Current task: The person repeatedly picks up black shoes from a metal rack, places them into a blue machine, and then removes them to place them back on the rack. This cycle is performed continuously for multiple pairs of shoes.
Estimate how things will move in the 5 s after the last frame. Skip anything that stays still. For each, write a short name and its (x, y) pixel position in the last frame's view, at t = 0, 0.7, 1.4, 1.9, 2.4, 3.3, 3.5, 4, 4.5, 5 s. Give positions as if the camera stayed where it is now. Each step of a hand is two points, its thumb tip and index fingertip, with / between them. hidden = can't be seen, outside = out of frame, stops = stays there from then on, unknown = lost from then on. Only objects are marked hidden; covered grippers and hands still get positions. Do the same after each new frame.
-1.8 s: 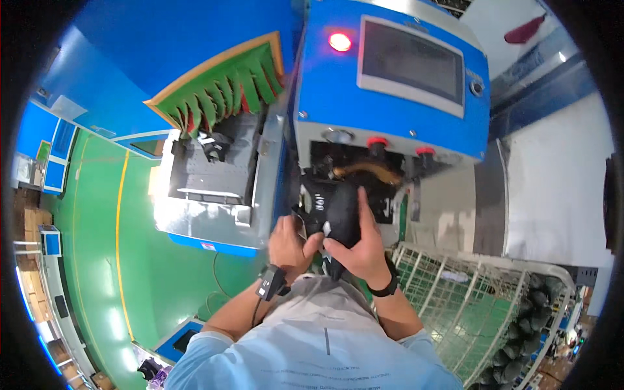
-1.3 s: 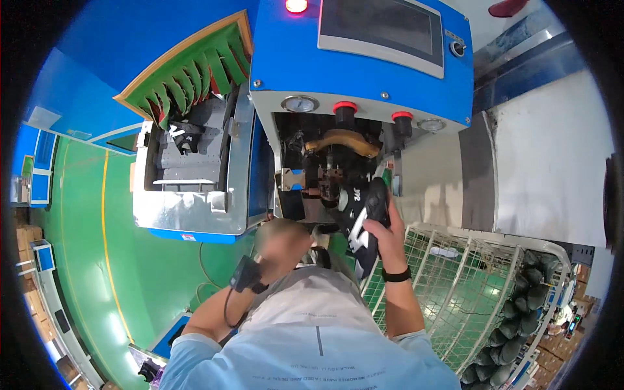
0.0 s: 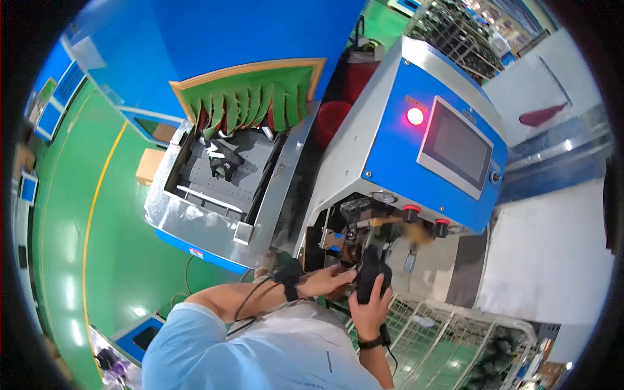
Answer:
black sneaker with white logo: (371, 276) (300, 291) (362, 339) (342, 327) (181, 205) (225, 277) (254, 292) (324, 298) (313, 301) (298, 293)
black sneaker with white logo: (224, 158) (224, 158) (224, 158) (224, 158) (224, 158) (286, 264) (316, 272) (375, 304) (373, 259) (376, 252)
dark green shoe last: (371, 244) (392, 302) outside hidden hidden hidden hidden hidden hidden hidden
dark green shoe last: hidden hidden hidden hidden hidden hidden (290, 261) (368, 270) (370, 263) (372, 256)
left hand: (352, 273)/(347, 281) (301, 283)/(299, 271) (366, 333)/(368, 327) (354, 308)/(352, 306) (214, 193)/(208, 188) (237, 240)/(243, 246) (294, 298)/(300, 252) (340, 326)/(326, 324) (337, 275)/(330, 279) (325, 257)/(315, 257)
right hand: (356, 293)/(381, 274) (374, 329)/(399, 315) outside outside outside/(463, 388) (275, 281)/(321, 225) (317, 288)/(346, 230) (382, 296)/(379, 281) (366, 255)/(386, 227) (371, 245)/(393, 226)

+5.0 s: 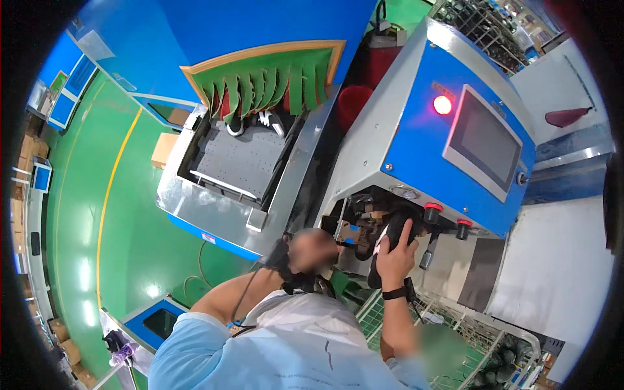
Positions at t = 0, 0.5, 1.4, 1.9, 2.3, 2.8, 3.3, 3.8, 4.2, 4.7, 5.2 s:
black sneaker with white logo: (308, 283) (318, 288) hidden hidden hidden (265, 290) (176, 364) hidden hidden hidden hidden
black sneaker with white logo: (392, 246) (377, 284) hidden hidden hidden (282, 254) (160, 348) hidden hidden hidden hidden
black sneaker with white logo: (273, 122) (273, 122) (273, 122) (273, 122) (273, 122) (273, 122) (273, 122) (273, 122) (270, 140) (286, 186) (355, 250)
dark green shoe last: (388, 250) (390, 242) outside outside outside hidden hidden hidden hidden hidden hidden
left hand: (339, 247)/(328, 246) (370, 258)/(358, 277) (329, 265)/(324, 265) (390, 339)/(389, 329) (363, 313)/(363, 303) (258, 288)/(256, 271) (177, 363)/(174, 364) (173, 334)/(166, 331) (273, 138)/(252, 144) (266, 230)/(265, 194) (334, 252)/(321, 247)
right hand: (388, 238)/(412, 219) (359, 301)/(379, 287) outside outside outside outside (350, 281)/(351, 269) (342, 285)/(341, 276) (349, 302)/(354, 293) (301, 252)/(348, 225) (343, 270)/(384, 230)

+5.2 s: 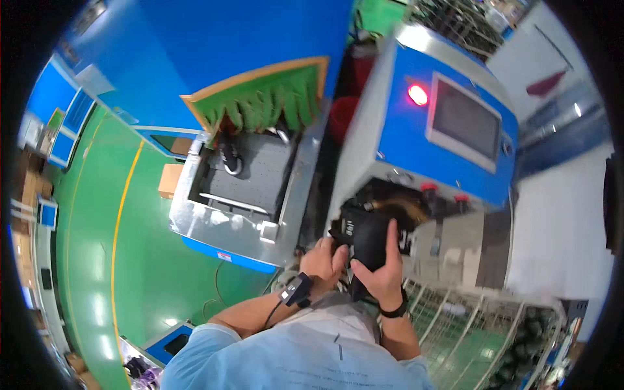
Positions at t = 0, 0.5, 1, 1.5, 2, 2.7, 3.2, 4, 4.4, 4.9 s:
black sneaker with white logo: (366, 244) (413, 272) (398, 237) (397, 238) (370, 313) (373, 291) (202, 191) (256, 244) (327, 270) (344, 291)
black sneaker with white logo: (230, 156) (230, 156) (230, 156) (230, 156) (230, 156) (230, 156) (230, 156) (315, 234) (381, 283) (396, 245)
dark green shoe last: hidden (393, 247) (392, 248) (391, 248) (389, 249) (541, 317) hidden hidden hidden hidden
dark green shoe last: hidden hidden hidden hidden hidden hidden hidden (282, 209) (365, 254) (381, 243)
left hand: (346, 250)/(334, 248) (358, 276)/(347, 280) (343, 270)/(336, 274) (353, 262)/(346, 262) (357, 281)/(359, 287) (331, 276)/(325, 272) (225, 167)/(213, 169) (287, 250)/(294, 217) (333, 302)/(326, 301) (356, 264)/(351, 263)
right hand: (356, 263)/(389, 222) (412, 266)/(425, 243) (390, 234)/(413, 211) (389, 240)/(418, 221) (384, 277)/(397, 268) (545, 339)/(547, 338) (454, 290)/(449, 287) (309, 231)/(317, 198) (386, 276)/(391, 259) (392, 248)/(409, 217)

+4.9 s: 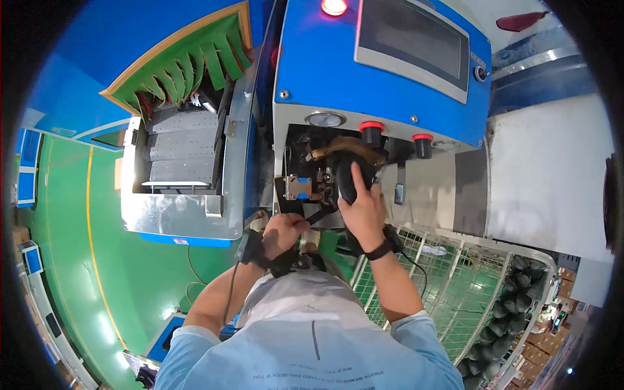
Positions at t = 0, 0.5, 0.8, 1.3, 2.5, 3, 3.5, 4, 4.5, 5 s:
black sneaker with white logo: (295, 261) (282, 258) (286, 254) (277, 272) outside hidden hidden hidden hidden hidden
black sneaker with white logo: (353, 195) (356, 192) (357, 212) (294, 277) outside hidden hidden hidden hidden hidden
black sneaker with white logo: (205, 100) (205, 100) (205, 100) (205, 100) (205, 100) (205, 100) (197, 123) (210, 175) (251, 199) (381, 243)
dark green shoe last: (330, 198) (347, 181) (358, 171) (335, 204) hidden hidden hidden hidden hidden hidden
left hand: (308, 225)/(303, 224) (293, 211)/(291, 215) (306, 204)/(307, 218) (284, 243)/(288, 243) outside (173, 312)/(168, 306) (215, 116)/(189, 129) (207, 201)/(191, 166) (239, 213)/(235, 214) (320, 246)/(313, 251)
right hand: (346, 201)/(361, 163) (346, 187)/(365, 158) (339, 219)/(369, 203) (330, 225)/(339, 209) (344, 182)/(338, 175) (315, 223)/(316, 214) (332, 266)/(337, 256) (238, 199)/(242, 164) (240, 223)/(229, 170) (388, 230)/(393, 204)

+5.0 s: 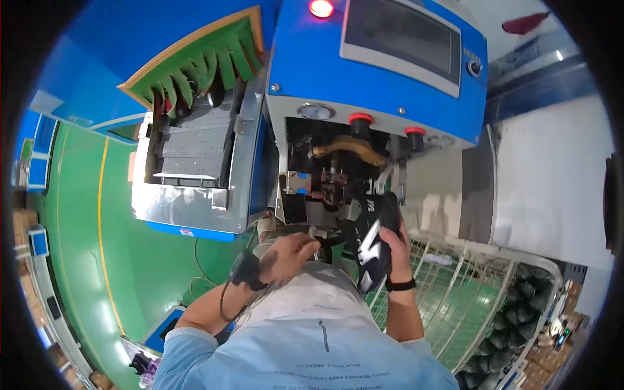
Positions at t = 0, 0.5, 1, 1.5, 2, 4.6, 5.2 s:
black sneaker with white logo: (375, 241) (358, 199) (339, 228) (356, 246) (349, 195) (143, 175) (146, 170)
dark green shoe last: (353, 210) (348, 213) (344, 217) (340, 220) hidden hidden hidden
left hand: (313, 239)/(307, 245) (297, 230)/(294, 231) (317, 207)/(313, 209) (323, 254)/(323, 242) (300, 226)/(299, 223) (178, 148)/(166, 147) (169, 146)/(171, 140)
right hand: (383, 228)/(390, 203) (350, 187)/(374, 155) (352, 224)/(360, 192) (367, 239)/(370, 214) (343, 195)/(365, 157) (404, 258)/(402, 251) (271, 233)/(281, 212)

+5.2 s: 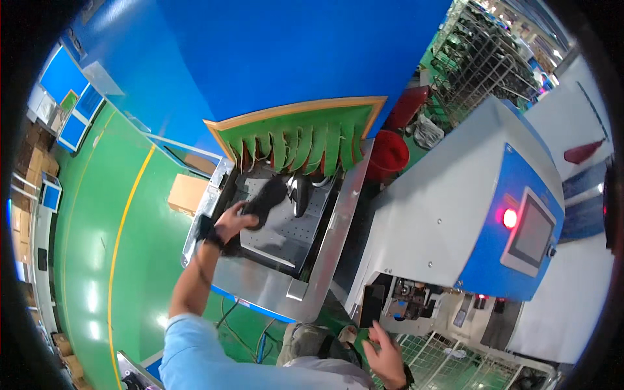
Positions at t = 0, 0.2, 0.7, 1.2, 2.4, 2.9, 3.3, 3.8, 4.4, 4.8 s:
black sneaker with white logo: (226, 242) (232, 324) (342, 388) (380, 367) (369, 345) (345, 357) (351, 334) (335, 351) outside hidden
black sneaker with white logo: (265, 201) (325, 301) (407, 369) (436, 341) (427, 337) (369, 366) (363, 359) (355, 351) outside hidden
dark green shoe last: hidden hidden (386, 358) (428, 319) (438, 306) (425, 325) outside hidden hidden hidden
left hand: (255, 220)/(252, 207) (281, 317)/(293, 290) outside/(386, 365) (394, 354)/(382, 353) (403, 313)/(391, 324) (364, 339)/(364, 339) (345, 320)/(343, 317) (328, 368)/(327, 353) outside outside
right hand: (364, 345)/(373, 327) (319, 340)/(302, 327) (414, 359)/(403, 339) (435, 334)/(456, 312) (407, 348)/(430, 337) (410, 333)/(413, 319) outside unknown

